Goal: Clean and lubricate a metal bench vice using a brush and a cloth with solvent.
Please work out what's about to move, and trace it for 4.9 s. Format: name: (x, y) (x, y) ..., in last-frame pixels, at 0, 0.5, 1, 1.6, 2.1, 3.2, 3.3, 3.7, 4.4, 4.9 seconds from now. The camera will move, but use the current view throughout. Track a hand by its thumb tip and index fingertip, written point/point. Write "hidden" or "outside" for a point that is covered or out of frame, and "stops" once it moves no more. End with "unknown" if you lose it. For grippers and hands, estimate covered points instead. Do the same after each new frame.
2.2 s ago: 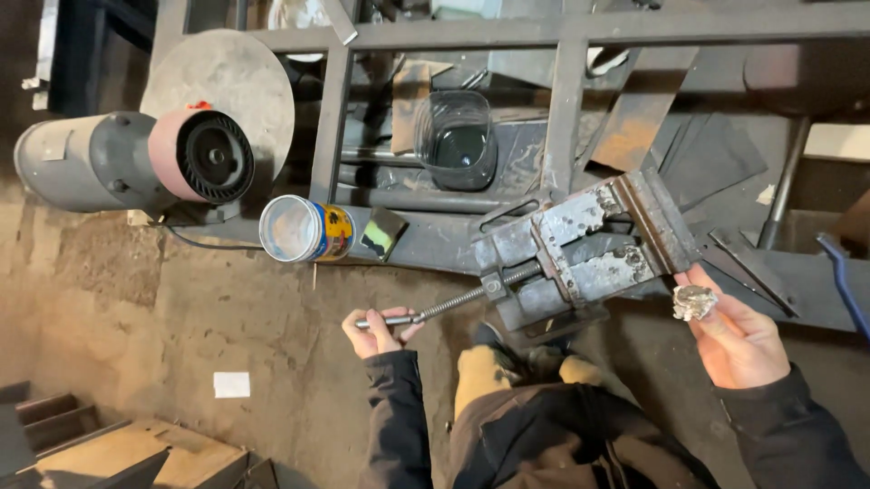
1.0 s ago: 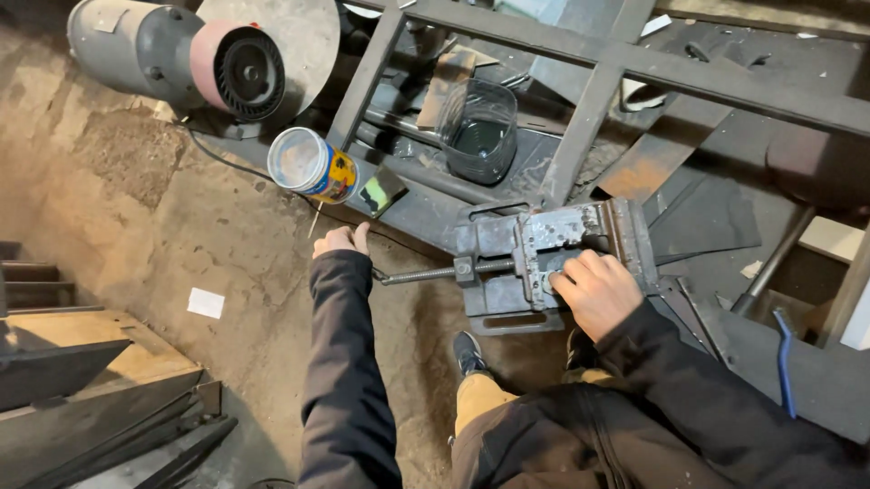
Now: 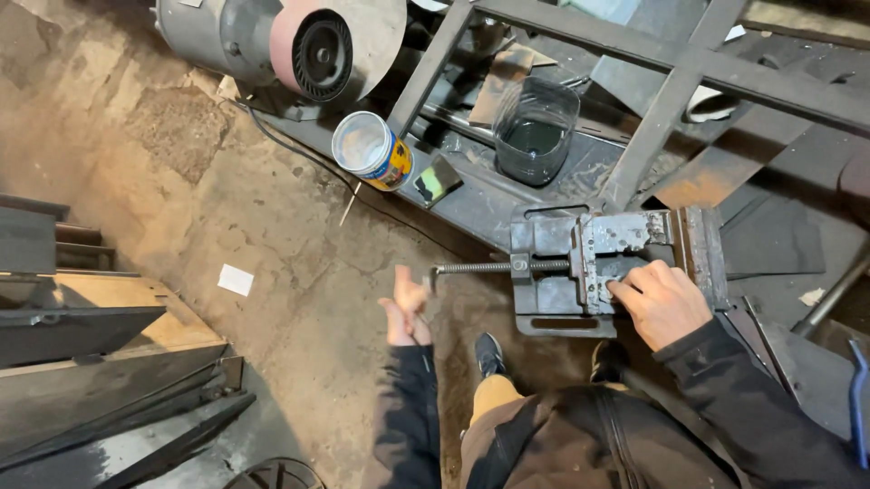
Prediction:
crumpled white cloth: (609, 289) (628, 298) (634, 299) (640, 309) (645, 307) (617, 291) (612, 281) (569, 215) (576, 256) (580, 261)
metal vice screw with crank handle: (435, 273) (428, 296) (429, 290) (426, 292) (415, 279) (421, 288) (419, 287) (415, 285) (411, 293) (414, 293)
left hand: (379, 292)/(394, 269) (385, 280)/(437, 294) (384, 273)/(432, 287) (407, 273)/(388, 263) (352, 275)/(401, 264) (383, 270)/(403, 267) (384, 273)/(409, 272) (378, 271)/(411, 273) (366, 304)/(411, 296) (371, 301)/(418, 288)
right hand: (618, 288)/(611, 284) (652, 305)/(639, 288) (652, 308)/(644, 291) (658, 315)/(650, 300) (660, 315)/(656, 300) (633, 291)/(628, 279) (626, 280)/(622, 272) (569, 213)/(580, 216) (583, 259)/(587, 257) (577, 261)/(584, 261)

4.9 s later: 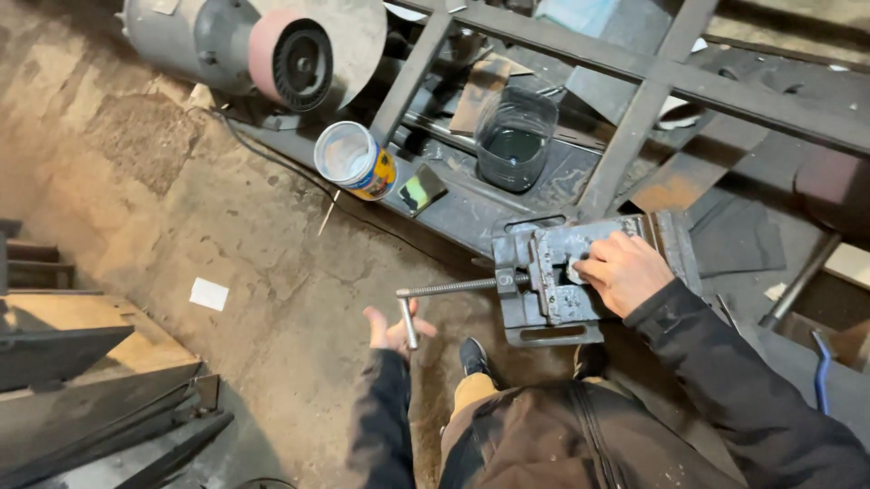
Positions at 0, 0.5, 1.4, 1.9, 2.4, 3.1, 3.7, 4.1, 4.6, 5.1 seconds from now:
crumpled white cloth: (576, 272) (581, 284) (586, 305) (580, 294) (559, 250) (596, 226) (630, 245) (619, 204) (607, 201) (616, 233)
metal vice screw with crank handle: (405, 302) (404, 287) (399, 286) (405, 292) (397, 284) (401, 291) (400, 282) (397, 278) stops
left hand: (361, 310)/(409, 296) (359, 275)/(393, 268) (345, 304)/(387, 280) (377, 296)/(400, 289) (366, 260)/(402, 246) (386, 251)/(386, 243) (388, 258)/(399, 250) stops
right hand: (574, 271)/(580, 272) (589, 289)/(589, 290) (592, 307)/(589, 304) (583, 296)/(574, 289) (569, 243)/(567, 245) (604, 228)/(604, 223) (638, 246)/(643, 240) (624, 195)/(634, 201) (607, 199)/(616, 211) (628, 232)/(629, 236)

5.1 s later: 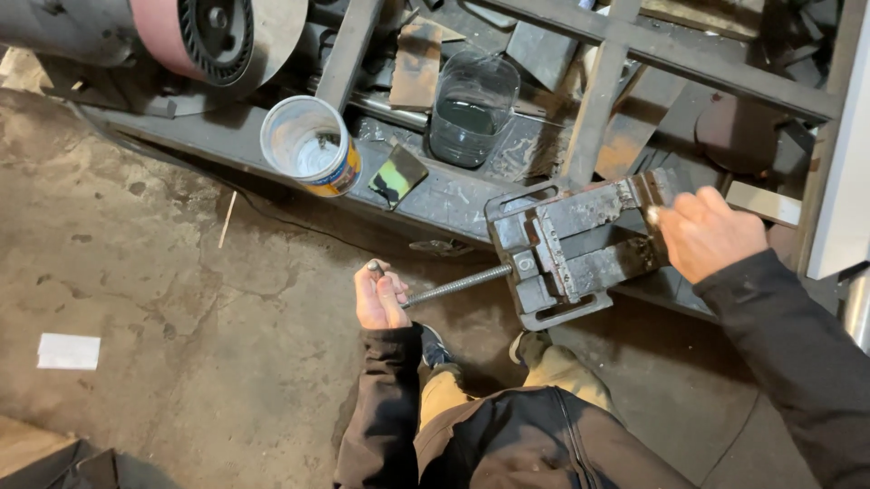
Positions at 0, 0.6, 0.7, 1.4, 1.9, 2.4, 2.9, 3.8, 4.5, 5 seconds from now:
crumpled white cloth: (654, 216) (663, 218) (660, 237) (654, 236) (664, 253) (641, 179) (675, 260) (572, 222) (678, 220) (661, 211)
left hand: (383, 280)/(386, 268) (382, 280)/(385, 268) (381, 279)/(385, 267) (379, 275)/(382, 264) (380, 271)/(384, 261) (381, 275)/(386, 264) (382, 274)/(387, 263) (363, 286)/(367, 279) (360, 284)/(363, 276) (355, 286)/(361, 274)
right hand: (669, 214)/(669, 218) (672, 216)/(678, 217) (674, 235)/(678, 234) (664, 246)/(666, 254) (671, 258)/(673, 263) (647, 178)/(651, 181) (693, 272)/(695, 264) (575, 232)/(572, 230) (682, 226)/(683, 231) (669, 220)/(671, 225)

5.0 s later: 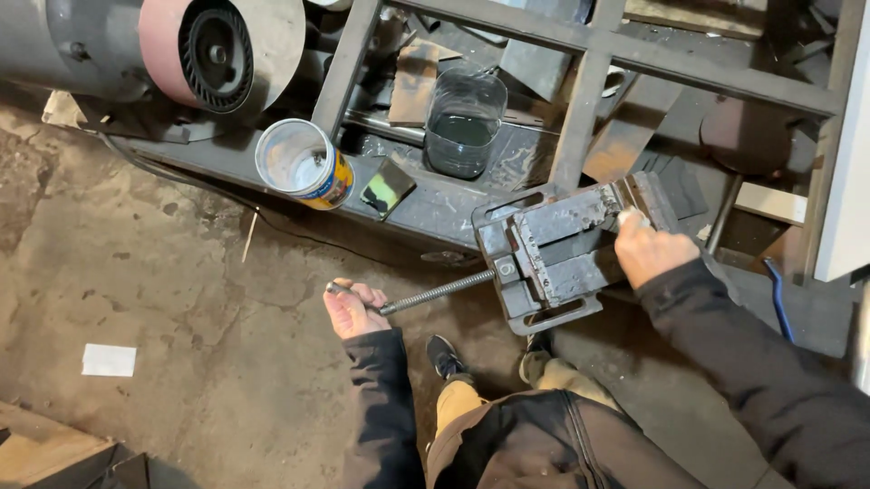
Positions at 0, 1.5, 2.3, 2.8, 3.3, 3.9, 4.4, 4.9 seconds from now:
crumpled white cloth: (629, 217) (522, 304) (497, 219) (525, 312) (597, 323) (686, 322) (695, 304) (694, 287)
metal vice screw with crank handle: (375, 310) (372, 311) (371, 311) (375, 308) (385, 306) (396, 310) (377, 309) (386, 306)
left hand: (335, 296)/(342, 284) (338, 288)/(351, 277) (337, 290)/(352, 279) (343, 285)/(356, 276) (358, 295)/(367, 285) (392, 330)/(390, 312) (375, 340)/(362, 320) (377, 334)/(368, 315)
right hand: (638, 227)/(640, 232) (549, 306)/(552, 297) (509, 226)/(523, 223) (546, 312)/(561, 314) (615, 321)/(624, 317) (673, 321)/(670, 314) (682, 307)/(668, 297) (683, 291)/(668, 284)

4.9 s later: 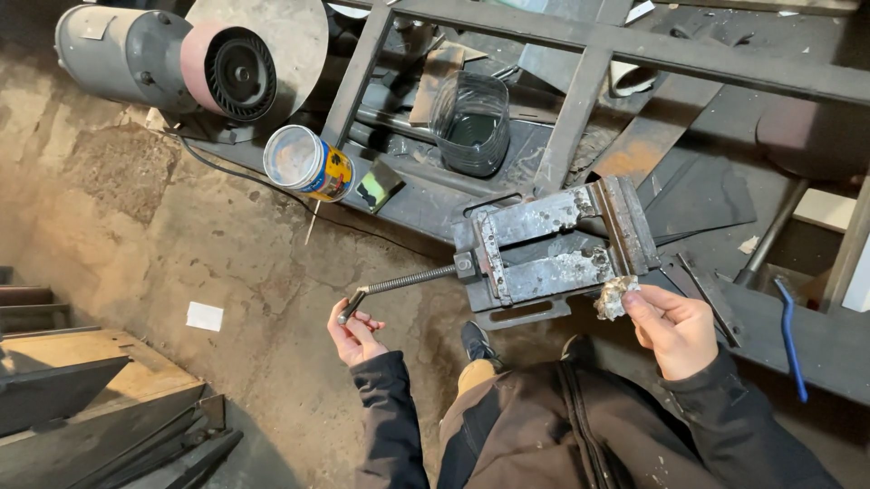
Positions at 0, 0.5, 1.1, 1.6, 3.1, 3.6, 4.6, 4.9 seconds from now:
crumpled white cloth: (616, 297) (665, 286) (721, 251) (718, 127) stops
left hand: (348, 318)/(342, 301) (348, 318)/(344, 300) (348, 318)/(344, 301) (343, 315)/(339, 300) (357, 270)/(361, 273) (326, 241)/(346, 244) (303, 294)/(354, 284) (335, 322)/(363, 303)
right hand: (630, 302)/(620, 294) (680, 293)/(672, 279) (736, 260)/(742, 246) (756, 282)/(755, 272) (625, 335)/(623, 323) (615, 341)/(615, 327) stops

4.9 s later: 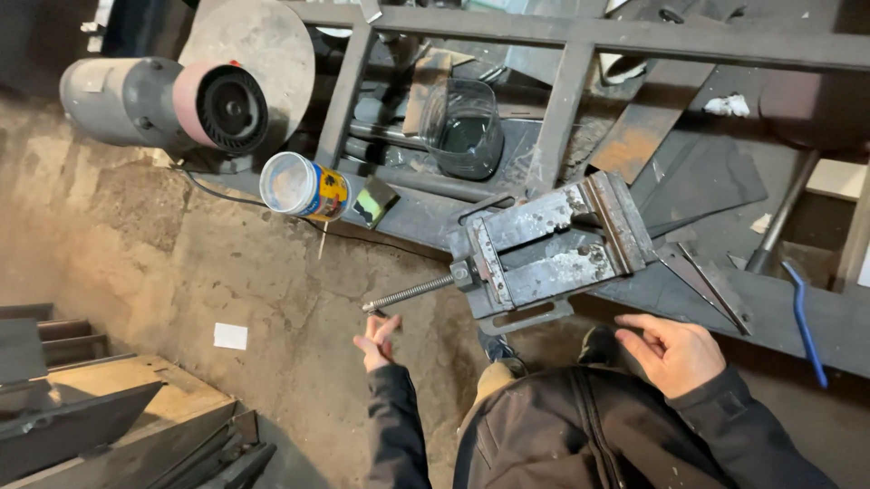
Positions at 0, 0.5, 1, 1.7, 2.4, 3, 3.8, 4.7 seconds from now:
metal vice screw with crank handle: (370, 308) (368, 314) (383, 304) (388, 314) (392, 306) (400, 296) (412, 286) (408, 284)
left hand: (349, 338)/(376, 316) (330, 336)/(357, 314) (336, 321)/(379, 290) (398, 314)/(386, 297) (371, 277)/(387, 264) (385, 319)/(426, 317) (370, 291)/(418, 277) (385, 258)/(407, 268)
right hand: (626, 342)/(626, 328) (636, 345)/(636, 331) (614, 346)/(615, 333) (565, 345)/(571, 345) (566, 330)/(552, 339) (570, 323)/(554, 333) (572, 321)/(552, 326) (574, 318)/(554, 323)

